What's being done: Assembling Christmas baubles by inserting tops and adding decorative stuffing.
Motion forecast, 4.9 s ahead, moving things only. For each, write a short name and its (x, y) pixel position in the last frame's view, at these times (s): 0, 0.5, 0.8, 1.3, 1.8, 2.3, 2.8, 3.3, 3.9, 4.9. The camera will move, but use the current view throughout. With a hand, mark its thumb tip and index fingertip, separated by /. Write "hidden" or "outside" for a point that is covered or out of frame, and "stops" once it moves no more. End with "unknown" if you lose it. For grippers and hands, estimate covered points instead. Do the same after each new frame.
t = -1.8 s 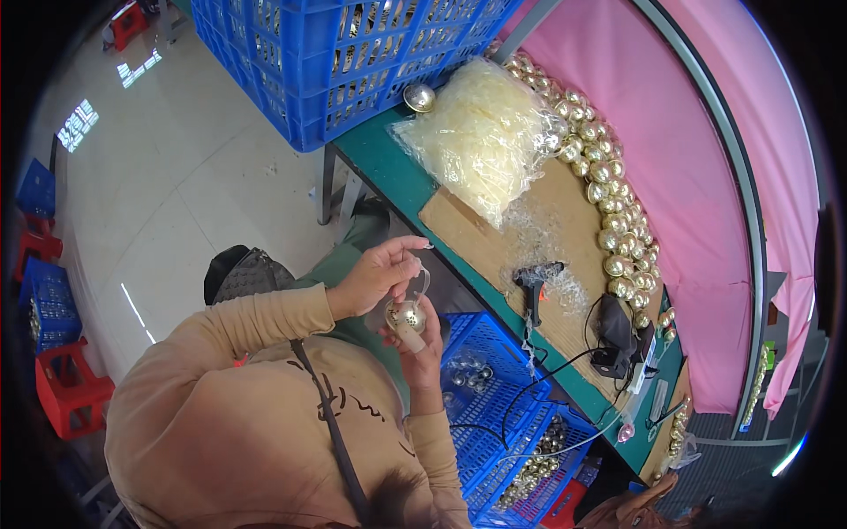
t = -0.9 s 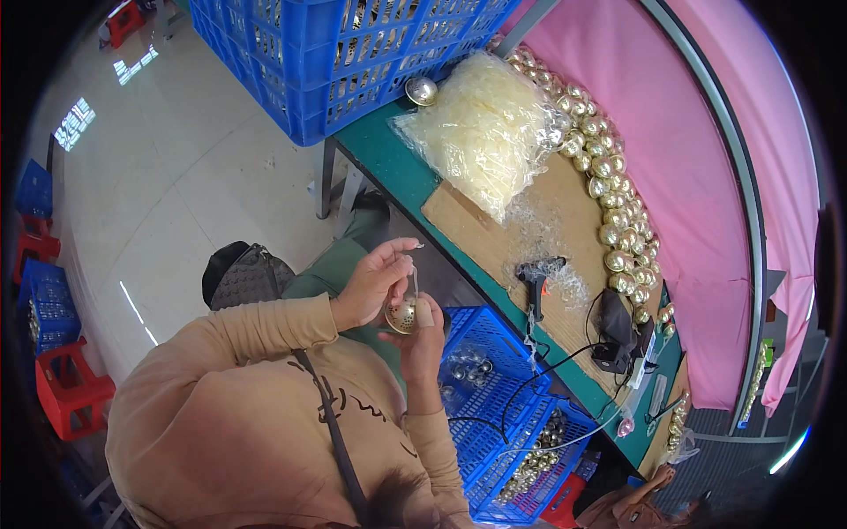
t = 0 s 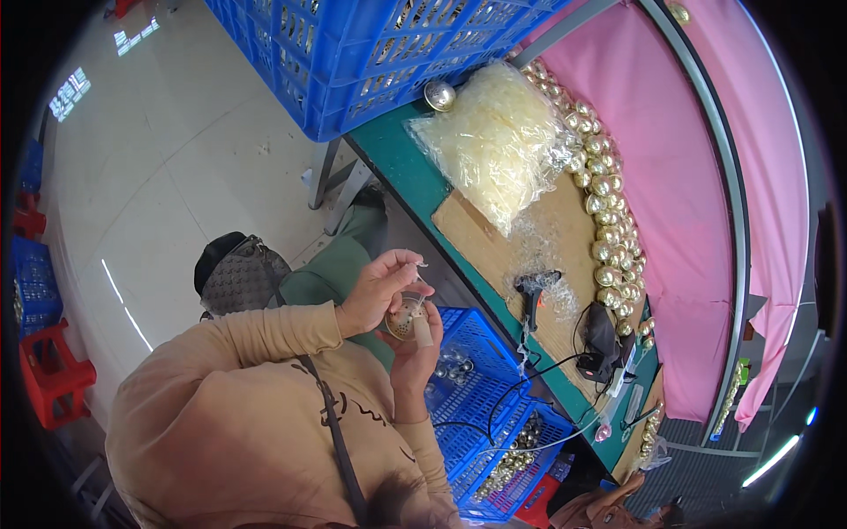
gold bauble with ribbon loop: (405, 317) (410, 322) (433, 325) (438, 309) (420, 307) (411, 308) (406, 311) (403, 315) (415, 306) (433, 284)
black hot glue gun: (533, 290) (533, 290) (533, 290) (533, 290) (533, 290) (533, 290) (533, 290) (533, 290) (533, 290) (549, 296)
left hand: (420, 265)/(430, 260) (419, 263)/(430, 257) (413, 253)/(433, 260) (433, 317)/(459, 278) (440, 272)/(462, 287) (424, 270)/(441, 287) (421, 276)/(439, 288) (416, 280)/(435, 294) (430, 278)/(446, 290) (453, 257)/(462, 270)
right hand: (434, 319)/(435, 301) (430, 328)/(444, 307) (451, 329)/(470, 309) (464, 306)/(475, 288) (448, 297)/(460, 278) (435, 298)/(451, 279) (434, 298)/(435, 282) (425, 310)/(430, 289) (440, 326)/(451, 302) (554, 302)/(550, 302)

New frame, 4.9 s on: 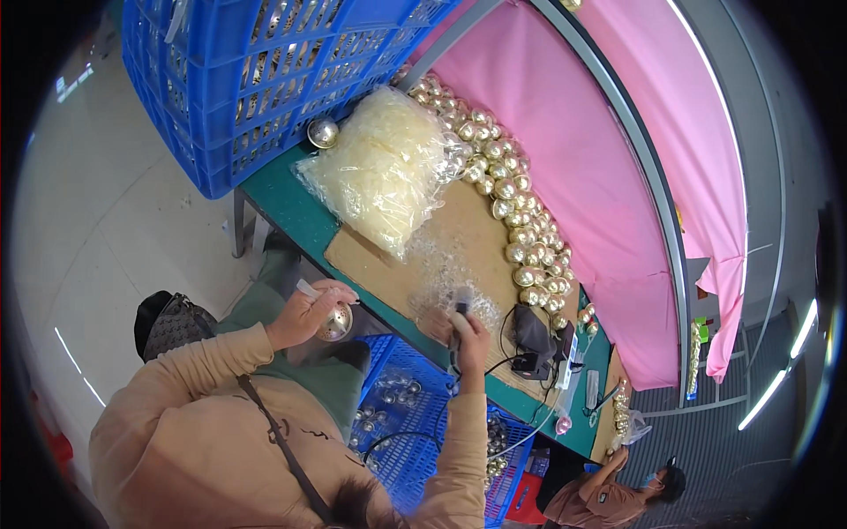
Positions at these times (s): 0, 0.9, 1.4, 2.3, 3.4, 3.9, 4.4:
gold bauble with ribbon loop: (333, 321) (346, 319) (342, 321) (339, 324) (334, 304) (325, 291) (327, 278)
black hot glue gun: (461, 311) (393, 371) (388, 379) (388, 384) (439, 309) stops
left hand: (346, 292)/(361, 303) (361, 291)/(374, 295) (359, 294)/(371, 297) (356, 299)/(369, 302) (342, 270)/(356, 281) (339, 267)/(353, 274) (335, 249)/(348, 263)
right hand: (468, 316)/(465, 316) (381, 375)/(386, 362) (376, 382)/(383, 371) (376, 384)/(383, 369) (445, 325)/(465, 317) (473, 209)/(471, 208) (422, 198)/(421, 189)

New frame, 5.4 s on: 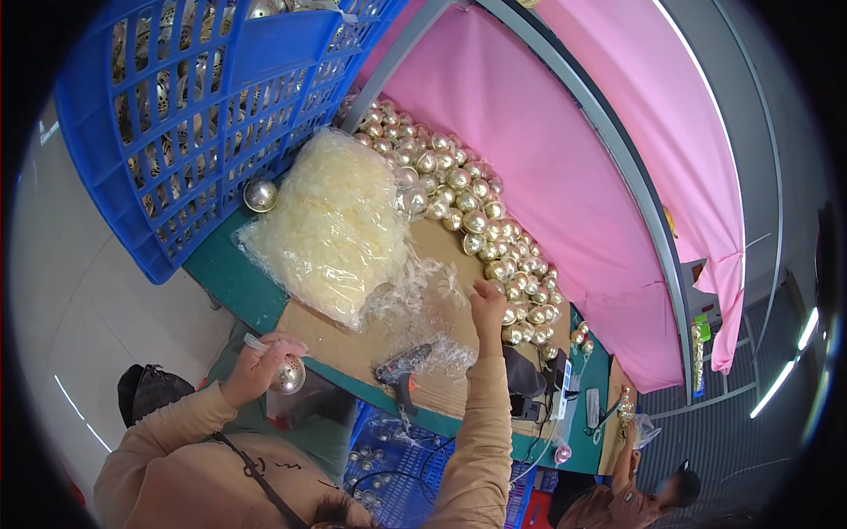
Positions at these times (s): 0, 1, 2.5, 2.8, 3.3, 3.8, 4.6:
gold bauble with ribbon loop: (286, 376) (317, 366) (297, 412) (297, 405) (295, 414) (290, 420) (278, 425)
sheer cream ribbon bow: hidden (440, 289) (335, 386) (322, 425) (305, 416) (299, 415) (297, 417)
left hand: (293, 344)/(310, 354) (325, 332)/(343, 342) (317, 386)/(333, 392) (314, 376)/(331, 385) (313, 385)/(323, 395) (309, 389)/(321, 398) (293, 440)/(318, 389)
right hand: (482, 289)/(488, 283) (454, 299)/(453, 290) (357, 392)/(357, 384) (351, 434)/(347, 421) (323, 418)/(321, 411) (310, 418)/(312, 411) (307, 422)/(326, 382)

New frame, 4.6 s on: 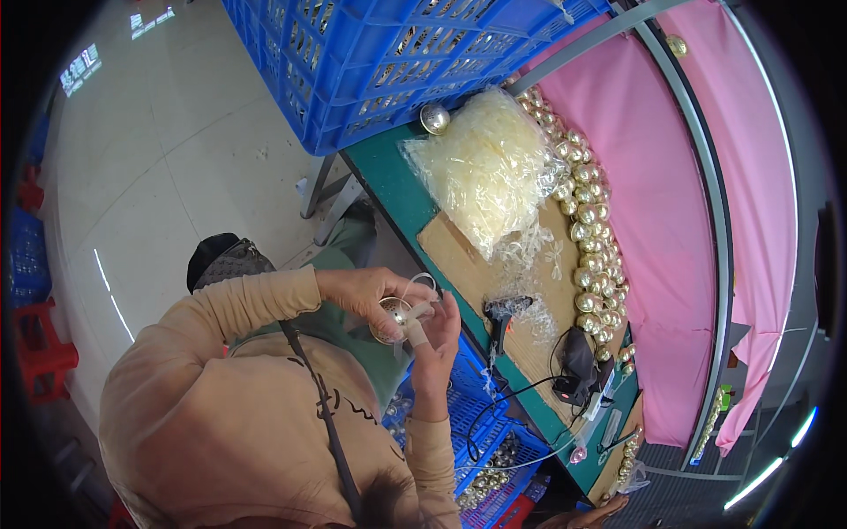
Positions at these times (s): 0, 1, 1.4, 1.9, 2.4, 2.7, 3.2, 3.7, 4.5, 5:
gold bauble with ribbon loop: (390, 320) (398, 314) (400, 316) (442, 388) hidden hidden hidden hidden hidden hidden
gold bauble with ribbon loop: (589, 323) (589, 323) (589, 323) (589, 323) (589, 323) (589, 323) (589, 323) (589, 323) (577, 324) (500, 327)
left hand: (406, 337)/(445, 297) (417, 322)/(445, 281) (417, 319)/(446, 281) (412, 319)/(425, 304) (416, 319)/(418, 318) (443, 313)/(443, 314) (471, 293)/(474, 295) (474, 286)/(482, 279) (472, 301)/(485, 286) (498, 322)/(498, 291)
right hand: (424, 323)/(453, 293) (392, 326)/(457, 308) (394, 328)/(453, 311) (439, 390)/(462, 387) (489, 384)/(493, 376) (537, 383)/(536, 379) (559, 381)/(559, 376) (591, 323)/(599, 337) (573, 332)/(597, 320) (498, 348)/(530, 310)

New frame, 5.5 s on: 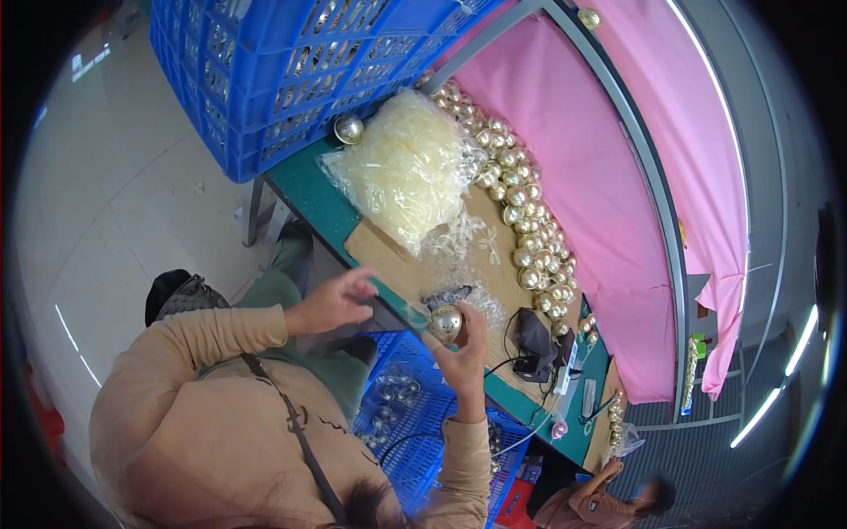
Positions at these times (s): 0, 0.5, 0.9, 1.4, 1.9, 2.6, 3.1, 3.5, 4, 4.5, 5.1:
black hot glue gun: (447, 298) (447, 298) (447, 298) (447, 298) (447, 298) (447, 298) (447, 298) (446, 303) (447, 303) (477, 320) (416, 346)
gold bauble with ribbon loop: (446, 323) (414, 316) (404, 315) (393, 317) (390, 323) (392, 319) (381, 324) (368, 314) (367, 310) (377, 298) (374, 298)
left hand: (383, 314)/(390, 276) (408, 314)/(424, 286) (399, 288)/(419, 269) (394, 285)/(414, 270) (392, 286)/(411, 273) (393, 344)/(414, 285) (399, 305)/(410, 315) (390, 296)/(398, 306) (389, 289)/(396, 302) (399, 278)/(405, 286) (398, 276)/(403, 284)
right hand: (438, 333)/(470, 302) (409, 331)/(434, 295) (400, 332)/(426, 294) (394, 337)/(418, 296) (385, 330)/(409, 300) (395, 323)/(417, 300) (390, 327)/(415, 300) (453, 317)/(476, 315) (449, 318)/(461, 319) (469, 330)/(465, 324) (404, 354)/(412, 334)

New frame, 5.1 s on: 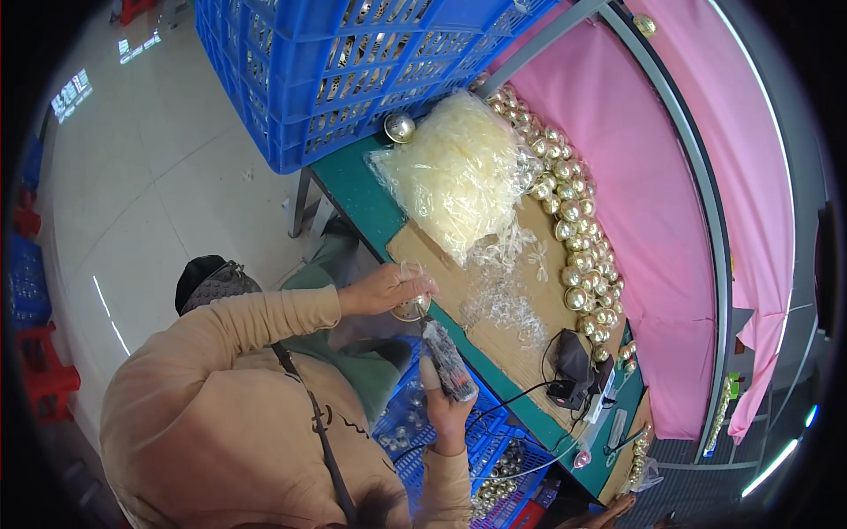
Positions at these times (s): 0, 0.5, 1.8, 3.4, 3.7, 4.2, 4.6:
black hot glue gun: (447, 358) (442, 362) (487, 332) hidden (488, 325) stops
gold bauble with ribbon loop: (410, 303) (404, 303) (404, 298) (410, 331) (399, 324) (400, 331) (392, 320)
left hand: (437, 283)/(442, 292) (432, 282)/(438, 292) (428, 281)/(434, 290) (454, 317)/(460, 323) (429, 302)/(441, 309) (422, 305)/(437, 314) (414, 291)/(431, 302)
right hand: (434, 366)/(445, 345) (432, 365)/(441, 355) (480, 345)/(500, 343) (482, 323)/(480, 312) (468, 324)/(476, 307) (455, 318)/(456, 314) (468, 330)/(467, 329)

